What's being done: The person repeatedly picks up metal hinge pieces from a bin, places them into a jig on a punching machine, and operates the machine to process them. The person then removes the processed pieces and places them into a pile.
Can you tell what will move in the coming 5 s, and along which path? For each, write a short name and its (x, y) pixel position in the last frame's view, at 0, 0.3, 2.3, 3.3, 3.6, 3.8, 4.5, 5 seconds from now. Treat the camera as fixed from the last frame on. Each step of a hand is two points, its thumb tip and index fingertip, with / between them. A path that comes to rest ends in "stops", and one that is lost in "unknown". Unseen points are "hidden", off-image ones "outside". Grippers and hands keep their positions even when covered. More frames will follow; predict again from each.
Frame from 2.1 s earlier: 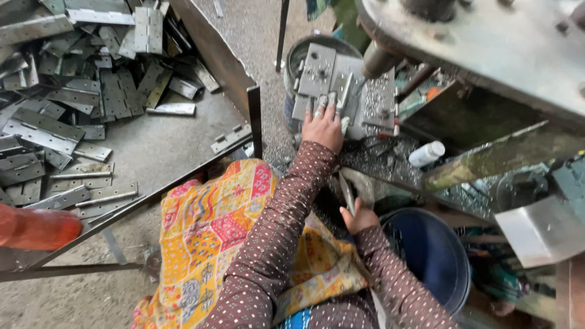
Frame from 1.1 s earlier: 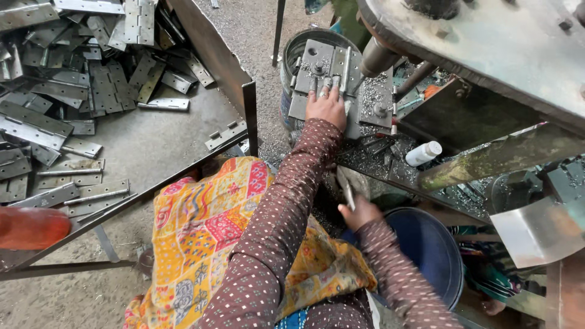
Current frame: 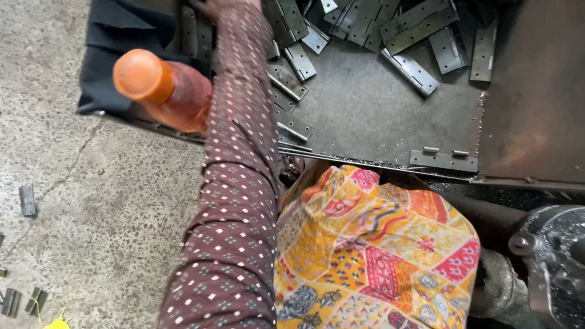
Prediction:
steel butt hinge: hidden hidden hidden (393, 132) (396, 137) (397, 126) outside outside
left hand: (270, 8)/outside (273, 33)/(253, 15) (331, 71)/(320, 64) (365, 141)/(377, 120) (376, 150)/(384, 119) (384, 141)/(382, 130) outside outside
right hand: (399, 185)/(411, 193) (385, 169)/(395, 176) unknown

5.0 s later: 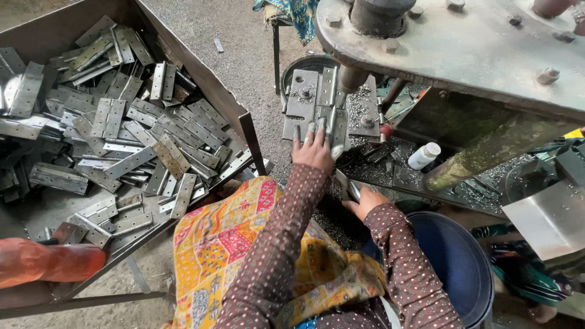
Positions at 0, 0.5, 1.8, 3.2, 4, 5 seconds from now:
steel butt hinge: (331, 126) (334, 113) (336, 104) (332, 99) (334, 83) (329, 113)
metal machine lever handle: (351, 188) (349, 188) (352, 198) (353, 188) (351, 199) (361, 197)
left hand: (334, 147)/(326, 140) (329, 139)/(326, 128) (335, 127)/(331, 117) (332, 129)/(329, 121) (332, 115)/(330, 110) (344, 128)/(342, 123)
right hand: (346, 203)/(364, 196) (345, 206)/(362, 198) (348, 211)/(363, 208) (348, 205)/(366, 195) (348, 212)/(364, 209) (369, 182)/(385, 174)

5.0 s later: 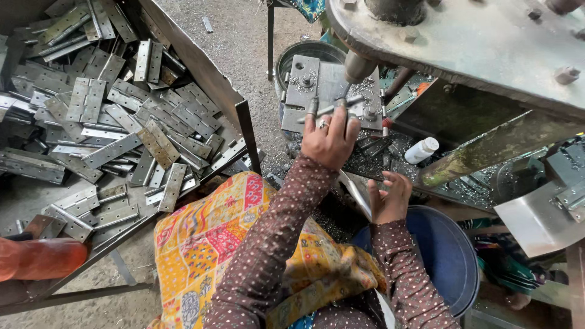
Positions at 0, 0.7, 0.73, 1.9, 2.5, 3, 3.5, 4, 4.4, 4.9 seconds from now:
steel butt hinge: (331, 108) (336, 106) (336, 105) (332, 95) (336, 87) (333, 80) (331, 78) (329, 74) (332, 77) (334, 72)
metal machine lever handle: (360, 196) (352, 187) (352, 187) (349, 185) (353, 185) (352, 182) (351, 184) (348, 191) (351, 184) (348, 195)
left hand: (346, 125)/(344, 120) (333, 135)/(328, 121) (333, 133)/(328, 119) (328, 126)/(325, 118) (332, 124)/(330, 116) (330, 117)/(328, 112) (329, 117)/(326, 110) (330, 115)/(326, 110) (328, 115)/(326, 111) (309, 121)/(309, 108)
right hand: (369, 182)/(385, 173) (348, 204)/(365, 190) (348, 205)/(364, 191) (343, 204)/(359, 190) (346, 205)/(364, 190) (345, 203)/(364, 189) (344, 203)/(363, 189) (343, 210)/(358, 200) (347, 204)/(366, 185) (342, 211)/(359, 203)

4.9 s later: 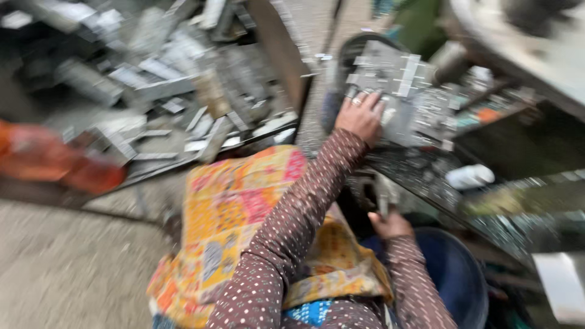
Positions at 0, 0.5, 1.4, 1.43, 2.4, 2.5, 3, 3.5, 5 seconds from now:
steel butt hinge: (215, 140) (222, 136) (219, 122) (224, 116) (407, 106) (410, 105) (405, 93) (410, 89) (400, 140)
metal machine lever handle: (382, 199) (394, 191) (393, 194) (392, 195) (382, 201) (381, 199) (378, 199) (385, 195) (397, 201)
left hand: (373, 114)/(377, 101) (222, 152)/(215, 142) (208, 133)/(194, 117) (212, 126)/(200, 110) (393, 134)/(391, 118) (392, 135)/(390, 119) (389, 123)/(387, 116) (395, 123)/(394, 113) (394, 140)/(395, 135)
right hand: (371, 213)/(389, 209) (384, 205)/(402, 207) (381, 207)/(400, 206) (381, 208)/(400, 206) (372, 214)/(393, 205) (371, 215)/(391, 206) (367, 216)/(389, 205) (374, 212)/(395, 204) (416, 188)/(431, 184)

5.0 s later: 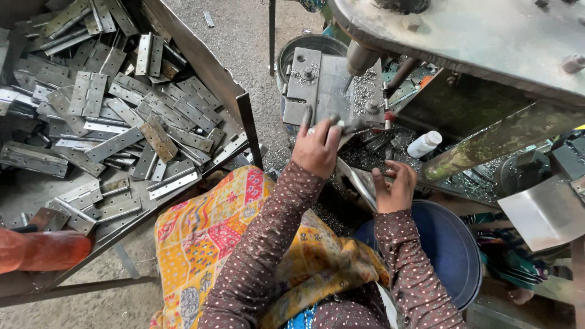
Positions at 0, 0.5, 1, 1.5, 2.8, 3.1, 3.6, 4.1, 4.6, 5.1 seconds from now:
steel butt hinge: (340, 131) (326, 104) (340, 98) (338, 101) (339, 93) (341, 83) (341, 81) (337, 69) stops
steel butt hinge: (187, 149) (187, 149) (187, 149) (187, 149) (187, 149) (187, 149) (187, 149) (187, 149) (187, 149) (218, 120)
metal machine lever handle: (362, 187) (365, 186) (350, 188) (355, 178) (349, 192) (358, 178) (353, 185) (354, 193) (354, 183) (359, 182)
left hand: (339, 132)/(339, 127) (334, 127)/(319, 113) (336, 128)/(332, 113) (334, 124)/(331, 117) (332, 123)/(329, 113) (337, 118)/(334, 109) (338, 115)/(336, 105) (338, 119)/(336, 115) (203, 155)/(179, 158) (212, 143)/(208, 134)
right hand: (374, 170)/(388, 163) (372, 175)/(383, 167) (346, 204)/(361, 187) (349, 197)/(369, 176) (342, 211)/(360, 194) (349, 199)/(369, 184) (347, 202)/(365, 188) (346, 209)/(363, 194) (348, 200)/(366, 194) (350, 197)/(369, 192)

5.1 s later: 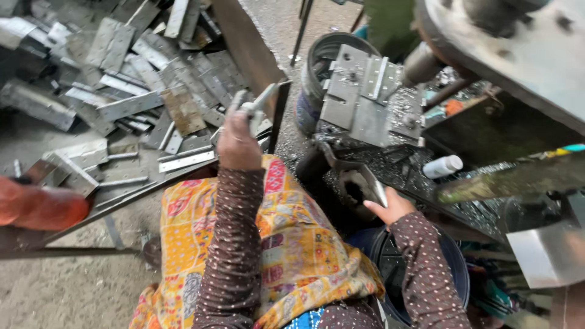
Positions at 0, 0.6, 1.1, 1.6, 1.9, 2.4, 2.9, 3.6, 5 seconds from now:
steel butt hinge: (259, 102) (372, 115) (373, 111) (373, 101) (379, 88) (380, 76) (377, 94) (350, 114) (375, 98)
metal machine lever handle: (378, 190) (371, 188) (363, 195) (361, 197) (362, 195) (370, 190) (373, 190) (377, 190) (359, 198)
left hand: (248, 125)/(247, 116) (362, 143)/(359, 134) (366, 140)/(362, 130) (363, 134)/(359, 127) (370, 121)/(367, 113) (369, 111)/(369, 103) (369, 130)/(371, 116) (380, 128)/(378, 115) (363, 129)/(360, 119)
right hand: (367, 204)/(384, 202) (361, 205)/(380, 197) (356, 210)/(376, 200) (354, 213)/(373, 201) (355, 211)/(375, 197) (358, 210)/(378, 201) (365, 201)/(384, 194) (370, 198)/(395, 180) (351, 216)/(371, 200)

